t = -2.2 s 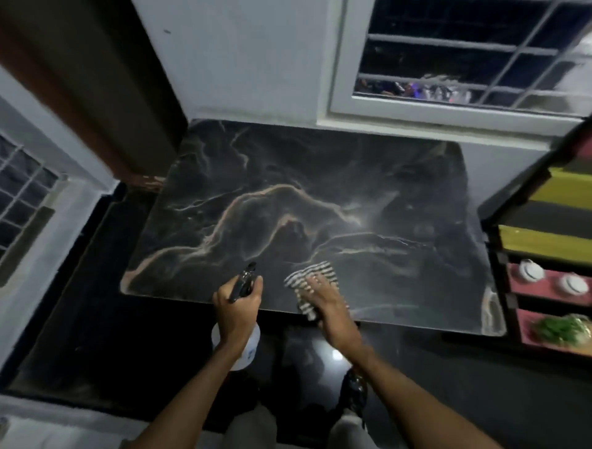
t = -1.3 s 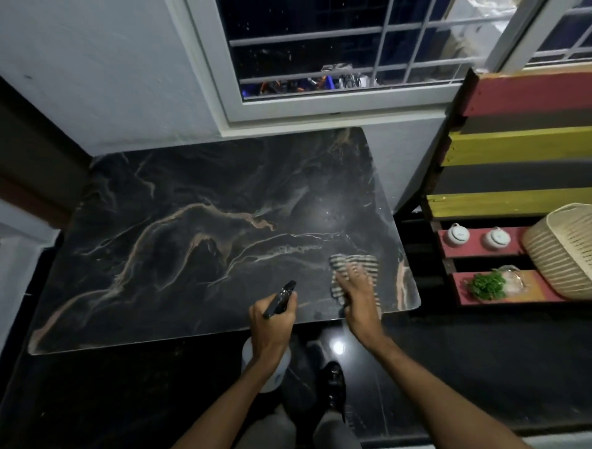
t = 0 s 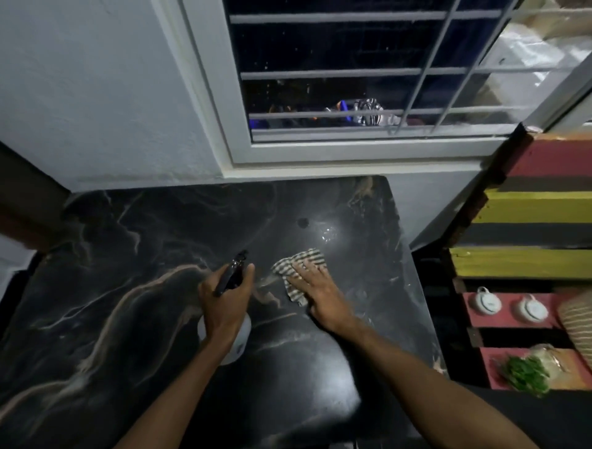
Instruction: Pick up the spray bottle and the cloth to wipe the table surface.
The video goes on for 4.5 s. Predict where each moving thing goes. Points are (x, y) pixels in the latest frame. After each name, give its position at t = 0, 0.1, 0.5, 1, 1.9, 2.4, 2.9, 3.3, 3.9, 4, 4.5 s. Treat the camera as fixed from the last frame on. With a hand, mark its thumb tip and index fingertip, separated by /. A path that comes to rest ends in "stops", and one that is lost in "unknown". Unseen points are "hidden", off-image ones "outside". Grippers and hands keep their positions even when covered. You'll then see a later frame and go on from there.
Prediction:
white spray bottle with black nozzle: (226, 319) (239, 307) (275, 264) (300, 258) (238, 373) (211, 390) (230, 318) (243, 285) (250, 307) (240, 322) (176, 371)
black and white checked cloth: (301, 274) (330, 238) (349, 187) (387, 213) (391, 340) (293, 349) (346, 257) (316, 224) (364, 290) (322, 319) (341, 386)
left hand: (248, 266)/(244, 288) (258, 256)/(254, 278) (288, 222)/(284, 240) (315, 218)/(311, 236) (290, 331)/(274, 347) (260, 343)/(239, 367) (261, 274)/(253, 293) (269, 247)/(259, 264) (286, 271)/(273, 288) (282, 286)/(268, 305) (230, 340)/(210, 358)
right hand: (311, 298)/(290, 273) (331, 257)/(318, 233) (339, 203)/(334, 185) (386, 241)/(375, 213) (369, 356)/(367, 331) (300, 374)/(284, 340) (328, 269)/(334, 245) (304, 244)/(300, 219) (349, 315)/(345, 281) (325, 356)/(309, 318) (324, 409)/(331, 368)

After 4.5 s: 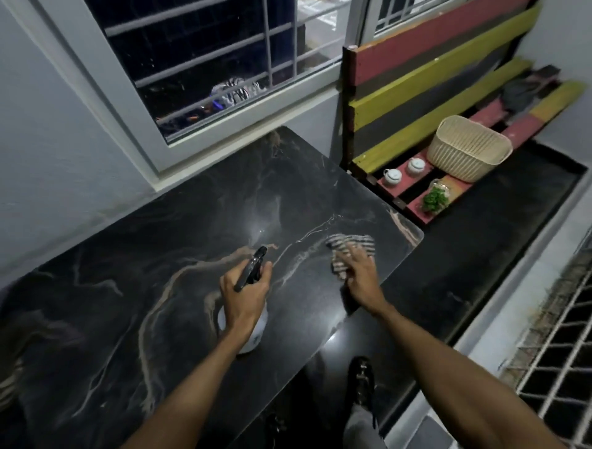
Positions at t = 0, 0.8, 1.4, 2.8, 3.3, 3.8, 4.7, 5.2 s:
white spray bottle with black nozzle: (244, 309) (318, 274) (315, 236) (253, 184) (232, 194) (159, 254) outside outside
black and white checked cloth: (351, 254) (403, 226) (358, 182) (295, 138) (245, 156) (208, 171) (10, 291) (69, 287)
left hand: (266, 264)/(263, 280) (329, 236)/(331, 250) (318, 203)/(321, 215) (254, 156)/(257, 161) (227, 167)/(232, 171) (150, 215)/(156, 227) outside outside
right hand: (351, 275)/(338, 249) (403, 251)/(389, 224) (364, 199)/(350, 181) (299, 155)/(287, 142) (252, 171)/(235, 156) (205, 187)/(192, 171) (4, 318)/outside (87, 304)/(54, 292)

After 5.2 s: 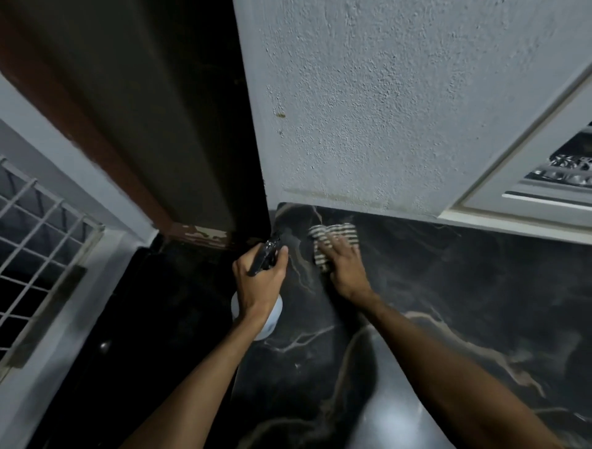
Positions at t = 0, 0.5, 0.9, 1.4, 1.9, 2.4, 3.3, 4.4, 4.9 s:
white spray bottle with black nozzle: (258, 297) (329, 382) outside outside outside outside outside (365, 356) (380, 401)
black and white checked cloth: (334, 245) (395, 317) (404, 335) (264, 377) (329, 444) outside outside (389, 311) (486, 358)
left hand: (282, 249)/(275, 267) (349, 319)/(346, 343) (326, 387)/(331, 422) (223, 415)/(222, 444) outside outside outside (384, 301)/(390, 317) (399, 337)/(398, 361)
right hand: (333, 270)/(323, 240) (396, 356)/(374, 316) (403, 366)/(382, 328) (268, 418)/(244, 379) outside/(304, 439) outside outside (395, 340)/(375, 307) (471, 389)/(463, 346)

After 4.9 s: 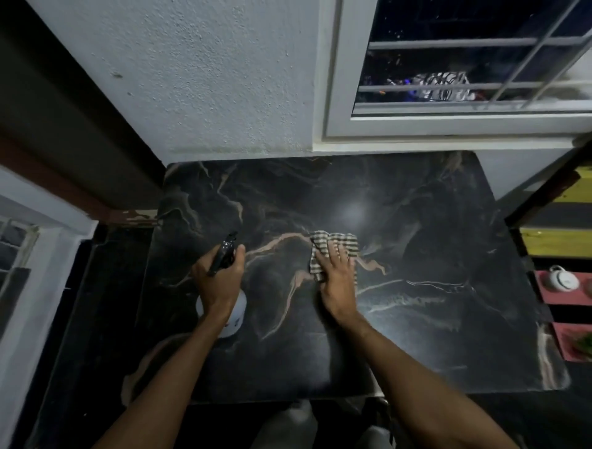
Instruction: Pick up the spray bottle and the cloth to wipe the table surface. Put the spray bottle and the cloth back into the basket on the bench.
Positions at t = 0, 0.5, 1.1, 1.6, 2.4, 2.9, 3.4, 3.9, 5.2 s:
white spray bottle with black nozzle: (222, 295) (319, 308) (363, 250) (346, 208) (409, 267) (439, 367) (470, 373) outside outside
black and white checked cloth: (334, 255) (386, 277) (402, 203) (425, 163) (444, 250) (496, 327) (561, 363) outside outside
left hand: (239, 247)/(237, 265) (337, 260)/(336, 276) (374, 206)/(381, 223) (362, 170)/(362, 184) (429, 223)/(429, 242) (456, 311)/(458, 336) (496, 324)/(499, 353) outside outside
right hand: (324, 280)/(317, 250) (404, 306)/(382, 278) (396, 214)/(391, 192) (422, 179)/(417, 159) (445, 263)/(437, 243) (506, 366)/(487, 327) outside/(565, 366) outside outside

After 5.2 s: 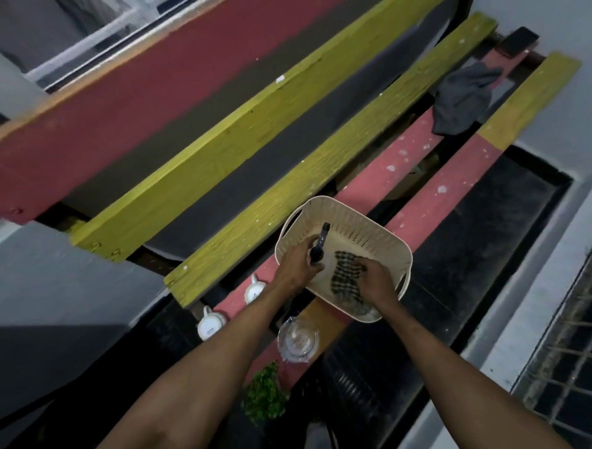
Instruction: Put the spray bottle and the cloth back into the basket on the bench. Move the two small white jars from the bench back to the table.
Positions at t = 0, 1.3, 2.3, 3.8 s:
small white jar: (212, 325) (205, 330) outside outside
small white jar: (256, 293) (252, 297) outside outside
left hand: (322, 266)/(318, 235) (217, 333)/(193, 314) outside outside
right hand: (366, 277)/(353, 262) (242, 313)/(254, 286) outside outside

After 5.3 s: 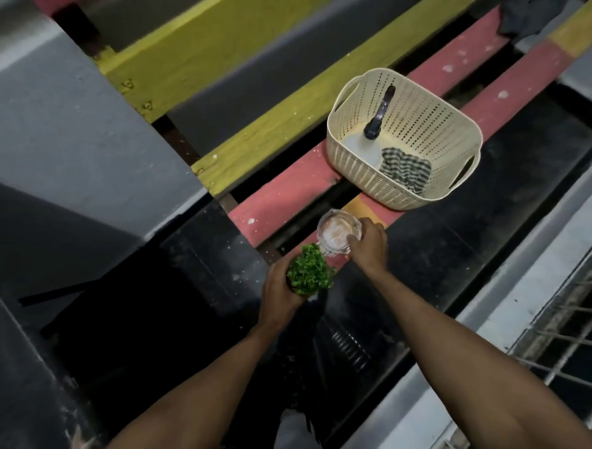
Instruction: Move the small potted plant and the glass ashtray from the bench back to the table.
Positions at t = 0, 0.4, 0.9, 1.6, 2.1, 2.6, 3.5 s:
small green potted plant: (309, 270) (289, 261) outside outside outside outside outside
clear glass ashtray: (338, 231) (338, 240) (36, 368) outside outside outside outside
left hand: (320, 290)/(302, 251) (301, 279)/(284, 252) outside outside outside outside outside
right hand: (352, 238)/(358, 222) (358, 252)/(354, 241) (62, 399)/(59, 354) outside outside outside outside

